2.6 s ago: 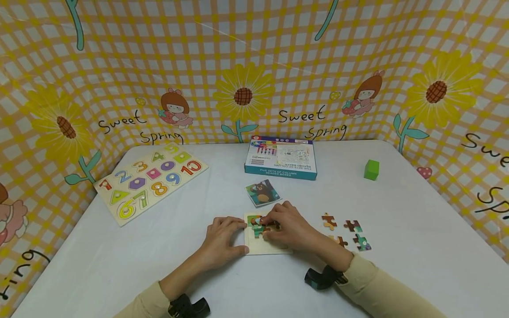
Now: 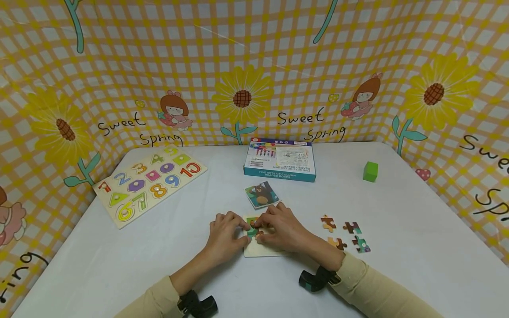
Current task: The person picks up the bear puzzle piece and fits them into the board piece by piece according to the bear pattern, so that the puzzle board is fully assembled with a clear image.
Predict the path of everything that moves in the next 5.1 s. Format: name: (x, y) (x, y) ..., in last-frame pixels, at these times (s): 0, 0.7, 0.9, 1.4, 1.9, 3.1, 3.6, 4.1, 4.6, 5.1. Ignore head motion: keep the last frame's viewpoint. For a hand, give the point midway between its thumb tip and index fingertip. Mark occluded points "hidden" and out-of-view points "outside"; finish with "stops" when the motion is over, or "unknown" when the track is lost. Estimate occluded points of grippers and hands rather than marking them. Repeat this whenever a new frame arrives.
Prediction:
right hand: (270, 232) (271, 233) (271, 233) (271, 233) (271, 233) (320, 219) (337, 220) (344, 221) (344, 222) (339, 221)

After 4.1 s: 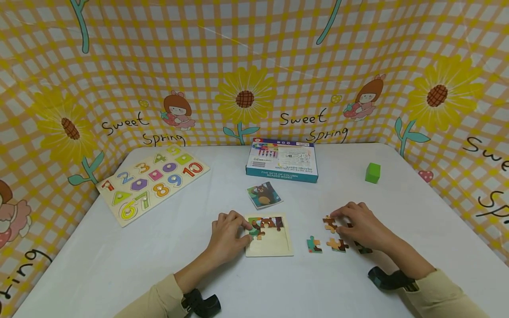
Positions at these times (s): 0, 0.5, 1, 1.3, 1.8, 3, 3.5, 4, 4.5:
brown and orange bear puzzle piece: (330, 224) (329, 224) (325, 222) (312, 223) (289, 225) (266, 231) stops
right hand: (346, 222) (346, 223) (341, 222) (329, 222) (307, 225) (285, 232) stops

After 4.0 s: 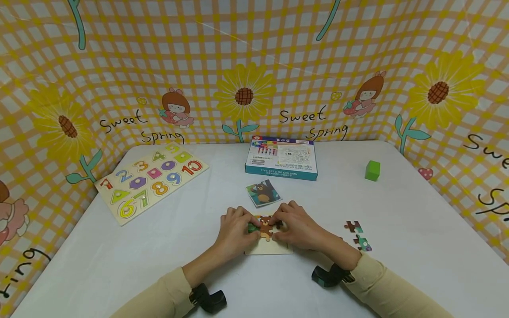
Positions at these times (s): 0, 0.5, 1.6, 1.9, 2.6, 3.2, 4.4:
right hand: (285, 231) (284, 231) (285, 232) (285, 231) (306, 222) (344, 219) (370, 227)

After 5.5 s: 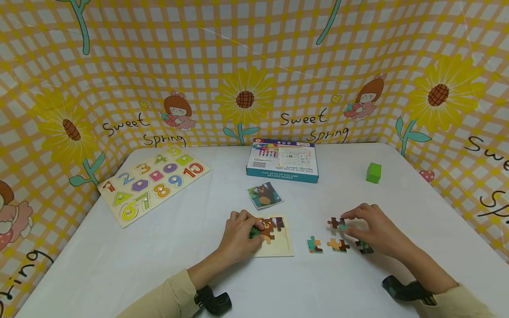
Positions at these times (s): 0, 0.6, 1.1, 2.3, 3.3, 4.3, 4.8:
dark brown and purple puzzle piece: (337, 223) (305, 225) (288, 230) (280, 232) stops
left hand: (276, 232) (276, 232) (276, 232) (277, 232) (289, 232) stops
right hand: (354, 224) (324, 225) (308, 229) (297, 233) unknown

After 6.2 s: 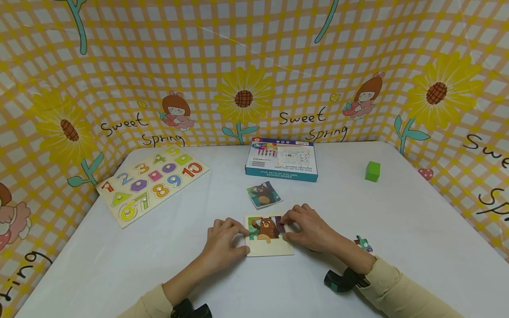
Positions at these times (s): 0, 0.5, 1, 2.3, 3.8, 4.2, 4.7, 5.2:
teal corner puzzle piece: hidden (314, 248) (314, 248) (314, 244) (265, 240) (257, 242) stops
right hand: (296, 230) (299, 226) (319, 231) (331, 244) (284, 240) (276, 243) stops

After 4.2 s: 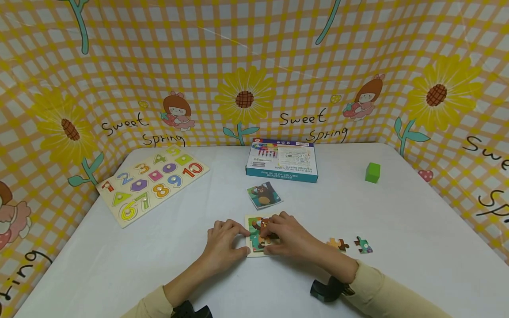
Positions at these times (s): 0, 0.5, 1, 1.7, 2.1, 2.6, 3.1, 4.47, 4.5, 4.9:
right hand: (277, 243) (275, 245) (275, 245) (275, 245) (275, 245) (275, 246) (275, 245) (303, 236) (305, 236) (328, 236)

